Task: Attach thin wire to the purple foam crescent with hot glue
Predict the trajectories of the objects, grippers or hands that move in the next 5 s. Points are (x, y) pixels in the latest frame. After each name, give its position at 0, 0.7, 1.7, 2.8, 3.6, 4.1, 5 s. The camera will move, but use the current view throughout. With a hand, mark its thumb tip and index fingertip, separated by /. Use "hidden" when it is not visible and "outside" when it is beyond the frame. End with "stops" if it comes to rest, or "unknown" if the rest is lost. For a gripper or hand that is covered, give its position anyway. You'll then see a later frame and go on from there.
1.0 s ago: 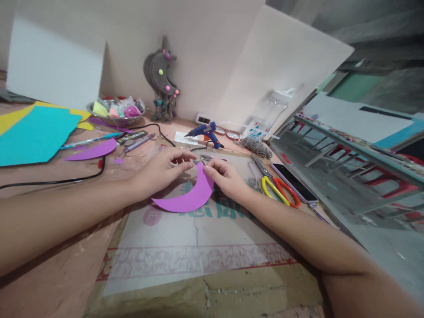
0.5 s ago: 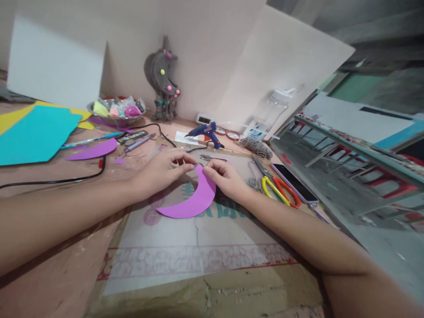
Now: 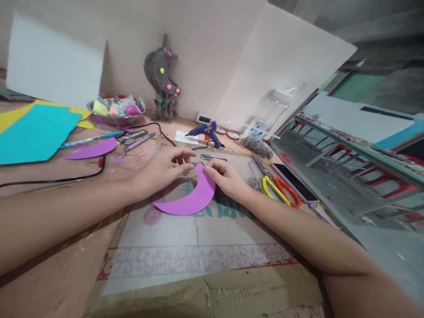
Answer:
left hand: (193, 164)/(196, 157) (192, 160)/(188, 166) (193, 164)/(197, 166) (191, 154)/(185, 158) (192, 160)/(196, 159) (193, 163)/(196, 165) (194, 163)/(196, 168)

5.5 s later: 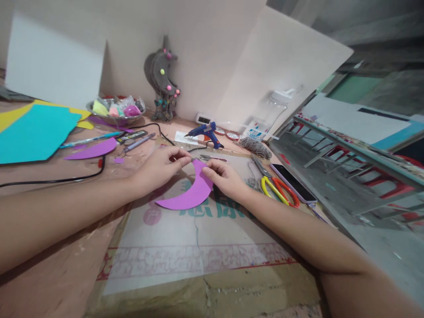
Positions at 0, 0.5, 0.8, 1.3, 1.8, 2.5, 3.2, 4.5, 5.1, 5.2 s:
purple foam crescent: (197, 193) (198, 194) (199, 195) (199, 195) (201, 197) (205, 197) (204, 197) (202, 196) (202, 179) (202, 177)
left hand: (193, 159)/(191, 164) (192, 160)/(195, 159) (192, 160)/(194, 160) (192, 160)/(192, 162) (192, 161)/(192, 163) (192, 164)/(192, 166) (192, 164)/(195, 164) (192, 162)/(193, 165) (186, 153)/(187, 154) (184, 151)/(185, 152)
right hand: (202, 169)/(205, 175) (202, 168)/(207, 175) (202, 167)/(207, 175) (202, 168)/(206, 175) (203, 167)/(207, 175) (203, 167)/(207, 176) (203, 167)/(207, 175) (203, 166)/(207, 175) (205, 165)/(205, 168) (204, 167)/(203, 166)

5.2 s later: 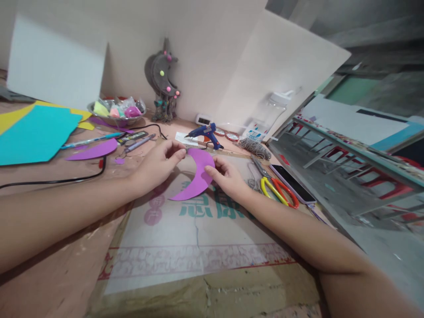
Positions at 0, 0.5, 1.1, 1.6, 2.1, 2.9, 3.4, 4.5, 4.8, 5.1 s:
purple foam crescent: (202, 178) (203, 166) (205, 157) (205, 161) (205, 160) (201, 162) (204, 167) (204, 169) (199, 162) (200, 168)
blue hot glue gun: (207, 131) (207, 131) (207, 131) (207, 131) (207, 131) (207, 131) (207, 131) (219, 120) (243, 131) (229, 155)
left hand: (184, 152)/(185, 152) (199, 169)/(201, 170) (191, 157)/(187, 168) (194, 160)/(186, 169) (194, 162)/(191, 169) (192, 155)/(184, 167) (192, 159)/(185, 173) (191, 162)/(187, 174) (187, 156)/(184, 172) (191, 161)/(187, 176)
right hand: (204, 167)/(203, 167) (208, 174)/(210, 173) (208, 164)/(212, 161) (214, 154)/(215, 161) (213, 155)/(213, 159) (215, 153)/(214, 157) (225, 148)/(224, 143) (215, 131)/(213, 130) (234, 143)/(232, 145) (220, 163)/(213, 164)

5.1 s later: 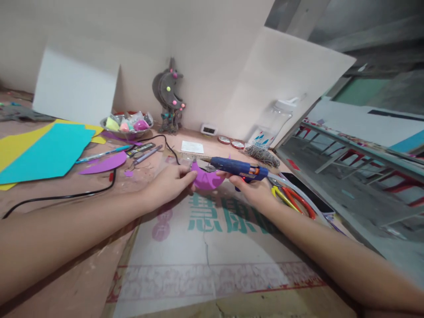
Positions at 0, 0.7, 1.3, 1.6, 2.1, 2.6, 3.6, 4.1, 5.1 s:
blue hot glue gun: (237, 169) (225, 178) stops
right hand: (227, 175)/(220, 175) (218, 184)/(219, 186) (218, 184)/(219, 184) (218, 184)/(218, 183) (218, 184)/(219, 185) (220, 184)/(221, 183) stops

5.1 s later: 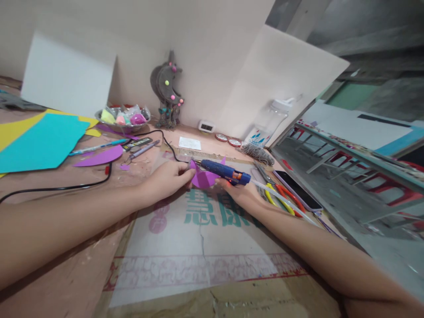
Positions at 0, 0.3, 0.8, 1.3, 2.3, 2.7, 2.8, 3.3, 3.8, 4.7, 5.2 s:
purple foam crescent: (203, 179) (203, 179) (203, 179) (204, 178) (212, 179) (212, 179) (210, 177) (201, 172) (201, 171) (205, 164) (203, 161)
blue hot glue gun: (223, 170) (223, 170) (223, 170) (223, 171) (210, 130) (204, 135) stops
thin wire: hidden hidden hidden hidden hidden hidden hidden hidden hidden (194, 183) (209, 181)
left hand: (193, 172)/(189, 186) (194, 172)/(189, 185) (194, 172)/(188, 184) (194, 171)/(188, 184) (197, 172)/(191, 186) (197, 172)/(192, 186) (196, 170)/(192, 184) (198, 167)/(194, 183) (192, 159)/(200, 174) (195, 168)/(192, 174) (192, 162)/(187, 167)
right hand: (216, 178)/(218, 178) (216, 178)/(217, 177) (217, 177)/(217, 176) (217, 176)/(216, 175) (208, 136)/(210, 141) (208, 144)/(211, 147) (213, 143)/(215, 148) (210, 171)/(207, 167) (211, 173)/(204, 175) (203, 185)/(198, 181) (211, 175)/(207, 170)

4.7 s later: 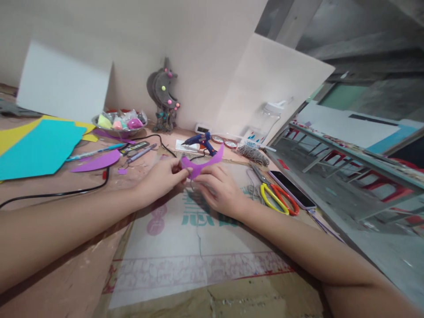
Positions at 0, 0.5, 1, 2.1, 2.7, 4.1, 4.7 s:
purple foam crescent: (201, 166) (199, 163) (204, 174) (211, 188) (212, 192) (211, 200) (211, 200)
thin wire: (191, 185) (205, 183) (243, 183) (201, 170) (202, 169) (201, 171) hidden
left hand: (191, 170)/(188, 177) (188, 164)/(184, 170) (190, 165)/(182, 173) (194, 175)/(185, 187) (195, 176)/(185, 189) (196, 175)/(192, 180) (195, 175)/(191, 181)
right hand: (199, 186)/(195, 183) (207, 176)/(203, 171) (236, 148)/(233, 139) (203, 171)/(205, 172) (204, 168)/(207, 170) (204, 170)/(205, 173) (205, 172)/(201, 163)

